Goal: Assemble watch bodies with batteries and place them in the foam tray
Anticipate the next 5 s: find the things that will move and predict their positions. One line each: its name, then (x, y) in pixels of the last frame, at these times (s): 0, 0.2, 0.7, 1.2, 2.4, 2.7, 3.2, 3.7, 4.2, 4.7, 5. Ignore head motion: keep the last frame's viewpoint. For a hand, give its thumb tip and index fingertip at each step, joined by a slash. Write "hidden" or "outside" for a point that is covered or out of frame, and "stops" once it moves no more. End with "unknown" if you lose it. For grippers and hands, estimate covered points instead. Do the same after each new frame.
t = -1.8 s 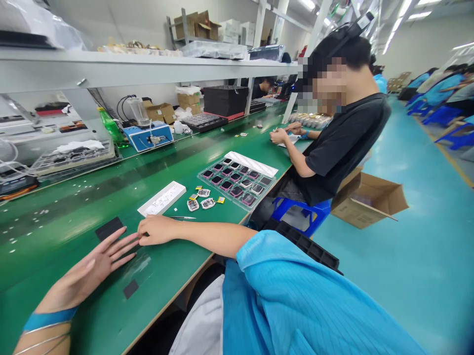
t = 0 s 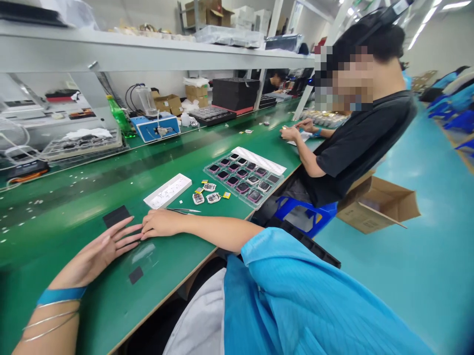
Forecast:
left hand: (113, 228)/(134, 217) (117, 229)/(135, 219) (122, 231)/(137, 220) (127, 230)/(138, 221) (129, 228)/(138, 221) (129, 229)/(138, 221) (129, 228)/(138, 221) (129, 229)/(138, 221) (129, 229)/(137, 221) (130, 232)/(137, 221) (137, 232)/(138, 218)

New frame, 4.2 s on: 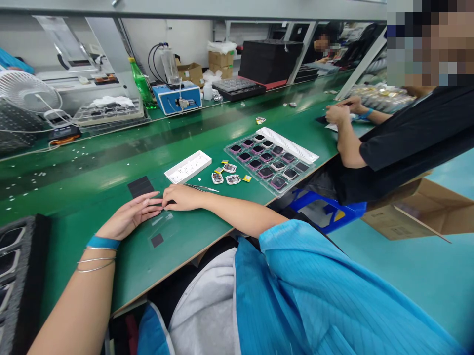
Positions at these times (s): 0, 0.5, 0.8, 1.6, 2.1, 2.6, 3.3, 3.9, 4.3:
silver watch body with yellow-edged battery: (261, 120) (261, 120) (261, 120) (261, 120) (261, 120) (261, 120) (261, 120) (261, 120) (197, 125)
left hand: (151, 199)/(159, 193) (152, 202)/(158, 192) (159, 203)/(160, 190) (148, 197)/(151, 187) (146, 197)/(152, 187) (143, 196)/(151, 186) (144, 194)/(141, 190) (136, 196)/(134, 197) (135, 194)/(138, 193)
right hand: (166, 207)/(163, 210) (162, 210)/(162, 212) (162, 207)/(165, 209) (157, 201)/(162, 195) (161, 200)/(158, 194) (160, 197)/(158, 192) (161, 175)/(160, 170) (250, 121)/(254, 117) (229, 126)/(236, 123)

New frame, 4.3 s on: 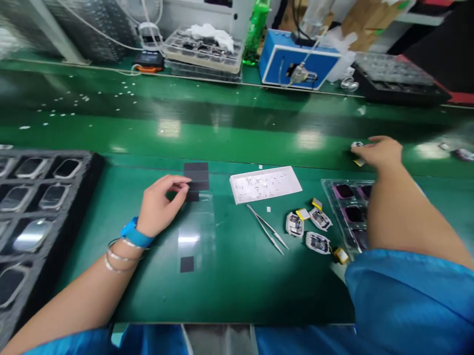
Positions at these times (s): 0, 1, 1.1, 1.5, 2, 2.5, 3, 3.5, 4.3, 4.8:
silver watch body with yellow-edged battery: (358, 149) (214, 211) (217, 213) (214, 213) (215, 218) (216, 219) (216, 219) (214, 218) (209, 203) (207, 206)
left hand: (187, 187)/(190, 183) (203, 215)/(220, 197) (205, 216)/(221, 199) (205, 213)/(216, 197) (207, 229)/(214, 202) (211, 237)/(215, 205) (213, 232)/(216, 204) (204, 241)/(215, 206) (199, 213)/(210, 190) (209, 218)/(215, 190)
right hand: (347, 137)/(369, 141) (215, 239)/(217, 231) (215, 243)/(217, 237) (216, 241)/(215, 244) (214, 246)/(211, 249) (211, 247)/(210, 246) (214, 241)/(212, 246) (214, 239)/(214, 241) (202, 252)/(206, 222) (219, 228)/(211, 220)

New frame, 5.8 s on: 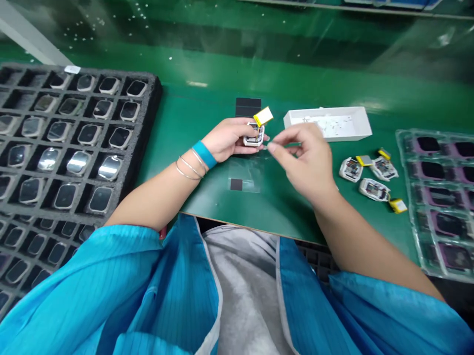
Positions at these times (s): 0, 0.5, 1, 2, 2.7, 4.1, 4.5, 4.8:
silver watch body with yellow-edged battery: (253, 134) (234, 166) (234, 167) (256, 142) (257, 145) stops
small black adhesive pad: (239, 184) (239, 184) (240, 187) (273, 142) (262, 147) hidden hidden hidden
left hand: (263, 134)/(266, 128) (244, 152)/(256, 129) (247, 153)/(261, 128) (265, 140)/(267, 135) (267, 143)/(270, 137) (264, 140)/(264, 135) (265, 139)/(264, 132) (269, 142)/(269, 133)
right hand: (266, 149)/(264, 142) (243, 182)/(239, 181) (242, 177)/(239, 179) (271, 143)/(281, 144) (259, 148)/(279, 143) (262, 146)/(274, 144) (265, 146)/(266, 147) (265, 141)/(280, 124)

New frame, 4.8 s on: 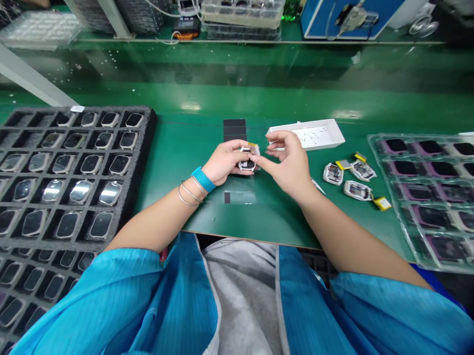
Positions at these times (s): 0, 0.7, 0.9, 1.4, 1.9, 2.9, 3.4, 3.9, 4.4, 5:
silver watch body with yellow-edged battery: (247, 159) (247, 160) (249, 154) (251, 153) (243, 144) (22, 139) (24, 136) (58, 98) (219, 106) (240, 120)
left hand: (255, 156)/(254, 149) (253, 158)/(258, 150) (246, 150)/(256, 144) (258, 155)/(258, 141) (245, 142)/(249, 127) (38, 143)/(1, 128) (40, 145)/(14, 132) (71, 113)/(62, 103) (222, 121)/(212, 118) (236, 131)/(228, 128)
right hand: (251, 156)/(262, 140) (256, 153)/(251, 156) (255, 154)/(247, 158) (249, 160)/(253, 137) (243, 161)/(252, 136) (243, 160)/(247, 152) (244, 162)/(247, 153) (243, 160)/(241, 152) (245, 162)/(240, 154) (248, 163)/(241, 155)

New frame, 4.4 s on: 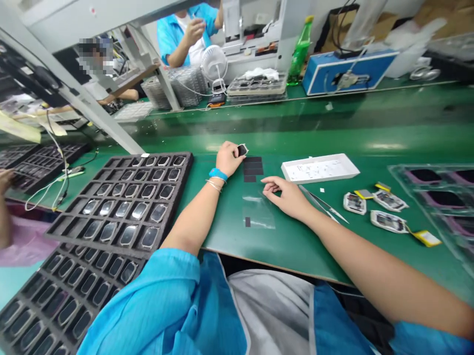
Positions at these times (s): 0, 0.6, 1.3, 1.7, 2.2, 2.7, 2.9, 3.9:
silver watch body with yellow-edged battery: (241, 150) (259, 159) (258, 162) (258, 162) (258, 161) (259, 162) (259, 163) (261, 167)
left hand: (244, 160)/(236, 159) (256, 167)/(249, 165) (256, 168)/(249, 166) (256, 169)/(249, 167) (257, 169)/(256, 163) (257, 170)/(257, 162) (257, 170)/(265, 158) (258, 170)/(268, 163)

